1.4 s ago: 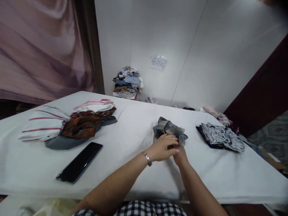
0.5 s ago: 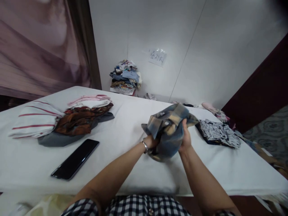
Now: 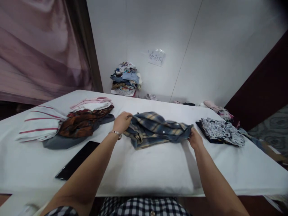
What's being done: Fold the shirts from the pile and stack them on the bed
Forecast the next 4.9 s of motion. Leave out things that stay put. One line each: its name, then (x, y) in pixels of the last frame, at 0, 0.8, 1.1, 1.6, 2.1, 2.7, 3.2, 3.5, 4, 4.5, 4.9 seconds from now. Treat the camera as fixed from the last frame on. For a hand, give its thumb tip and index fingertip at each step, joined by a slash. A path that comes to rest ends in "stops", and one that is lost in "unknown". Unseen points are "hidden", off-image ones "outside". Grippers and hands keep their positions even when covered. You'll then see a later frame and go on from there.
blue and yellow plaid shirt: (156, 130) (151, 133) (167, 132) (157, 136) (154, 142) (151, 140) (159, 141) (158, 141) (156, 141) (150, 133) (154, 134)
left hand: (130, 117)/(132, 116) (125, 131)/(127, 129) (137, 140)/(135, 131) (115, 121)/(114, 121) (130, 137)/(125, 129) (124, 139)/(126, 137) (111, 138)/(113, 139) (133, 146)/(131, 137) (134, 140)/(135, 142) (129, 91)/(131, 90) (149, 134)/(151, 128)
right hand: (191, 127)/(189, 125) (175, 123)/(172, 123) (190, 115)/(187, 112) (190, 122)/(189, 119) (167, 137)/(165, 130) (165, 123)/(163, 124) (183, 124)/(182, 124) (175, 135)/(175, 127) (171, 146)/(169, 139) (171, 145)/(169, 140) (171, 147)/(169, 142)

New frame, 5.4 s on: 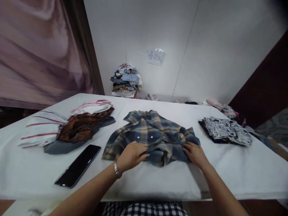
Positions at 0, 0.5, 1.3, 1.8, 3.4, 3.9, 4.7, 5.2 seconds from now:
blue and yellow plaid shirt: (153, 137) (151, 136) (156, 145) (149, 147) (152, 141) (154, 139) (154, 145) (150, 144)
left hand: (149, 155)/(146, 155) (143, 149)/(140, 152) (137, 125)/(134, 122) (121, 121)/(122, 125) (124, 114)/(123, 114) (132, 136)/(133, 133) (132, 158)/(132, 158) (127, 156)/(126, 159)
right hand: (184, 148)/(183, 145) (188, 135)/(188, 130) (174, 124)/(175, 123) (162, 136)/(159, 136) (176, 137)/(173, 133) (187, 152)/(182, 149) (181, 175)/(177, 172) (209, 138)/(206, 139)

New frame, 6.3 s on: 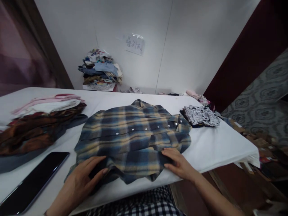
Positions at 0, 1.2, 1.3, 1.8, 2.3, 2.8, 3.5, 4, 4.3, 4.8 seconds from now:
blue and yellow plaid shirt: (133, 139) (135, 143) (134, 143) (135, 142) (135, 139) (133, 130) (133, 127) (132, 117) (132, 117) (133, 122)
left hand: (105, 170)/(104, 158) (94, 158)/(98, 154) (97, 150)/(100, 147) (103, 143)/(104, 145) (95, 160)/(101, 151) (104, 124)/(104, 122) (106, 101)/(103, 101) (115, 120)/(114, 117) (116, 133)/(115, 126) (103, 143)/(103, 144)
right hand: (166, 164)/(162, 152) (170, 152)/(164, 151) (168, 151)/(161, 151) (152, 179)/(144, 183) (204, 147)/(201, 149) (163, 111)/(163, 111) (164, 101)/(164, 102) (156, 115)/(156, 114) (156, 126)/(155, 125) (169, 131)/(169, 134)

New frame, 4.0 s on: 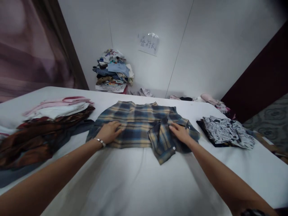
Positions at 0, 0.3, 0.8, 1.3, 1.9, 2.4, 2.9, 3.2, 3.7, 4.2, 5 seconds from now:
blue and yellow plaid shirt: (142, 125) (142, 126) (143, 135) (143, 137) (144, 145) (138, 136) (138, 129) (139, 129) (142, 134) (149, 134) (147, 133)
left hand: (123, 128)/(122, 124) (123, 145)/(123, 135) (107, 159)/(107, 159) (115, 148)/(124, 136) (97, 167)/(102, 163) (87, 164)/(83, 162) (100, 133)/(94, 129) (95, 140)/(92, 132) (87, 146)/(89, 138) (95, 144)/(95, 144) (121, 127)/(122, 126)
right hand: (170, 126)/(169, 123) (169, 139)/(167, 138) (186, 150)/(186, 154) (187, 163)/(182, 159) (226, 189)/(220, 186) (218, 135)/(217, 134) (185, 134)/(186, 129) (198, 133)/(194, 132) (204, 141)/(201, 142) (198, 142)/(201, 146) (199, 142)/(199, 142)

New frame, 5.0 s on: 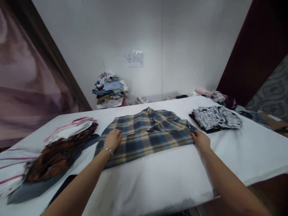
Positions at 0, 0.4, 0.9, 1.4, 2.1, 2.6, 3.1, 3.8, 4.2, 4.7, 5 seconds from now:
blue and yellow plaid shirt: (144, 135) (149, 135) (152, 133) (149, 133) (151, 134) (147, 136) (146, 135) (142, 135) stops
left hand: (121, 134)/(122, 134) (156, 119)/(157, 119) (161, 117)/(163, 119) (160, 120)/(164, 119) (158, 118)/(160, 118) (161, 134)/(162, 134) (137, 123)/(137, 126) (112, 152)/(119, 147) (109, 163)/(117, 158) (122, 165)/(125, 152) (107, 168)/(121, 156)
right hand: (192, 133)/(193, 133) (184, 136)/(182, 137) (185, 136)/(181, 134) (185, 136)/(181, 133) (185, 135)/(181, 134) (185, 135)/(182, 133) (186, 135)/(183, 132) (189, 134)/(188, 130) (187, 137)/(185, 136) (168, 140)/(167, 134) (179, 147)/(173, 139)

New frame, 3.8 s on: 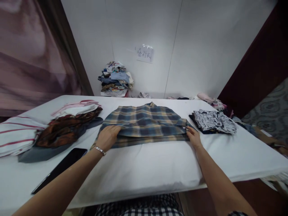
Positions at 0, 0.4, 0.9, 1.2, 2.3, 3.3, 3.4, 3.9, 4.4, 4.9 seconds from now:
blue and yellow plaid shirt: (143, 125) (142, 125) (143, 126) (142, 126) (138, 127) (139, 132) (138, 130) (142, 132) (141, 132) (141, 128)
left hand: (115, 133)/(122, 131) (110, 143)/(118, 141) (123, 147)/(125, 137) (109, 148)/(122, 140) unknown
right hand: (187, 131)/(186, 127) (184, 133)/(182, 133) (166, 133)/(166, 128) (176, 141)/(171, 133) (183, 139)/(175, 132) (153, 105)/(153, 106) (156, 102)/(155, 103) (151, 117)/(151, 117) unknown

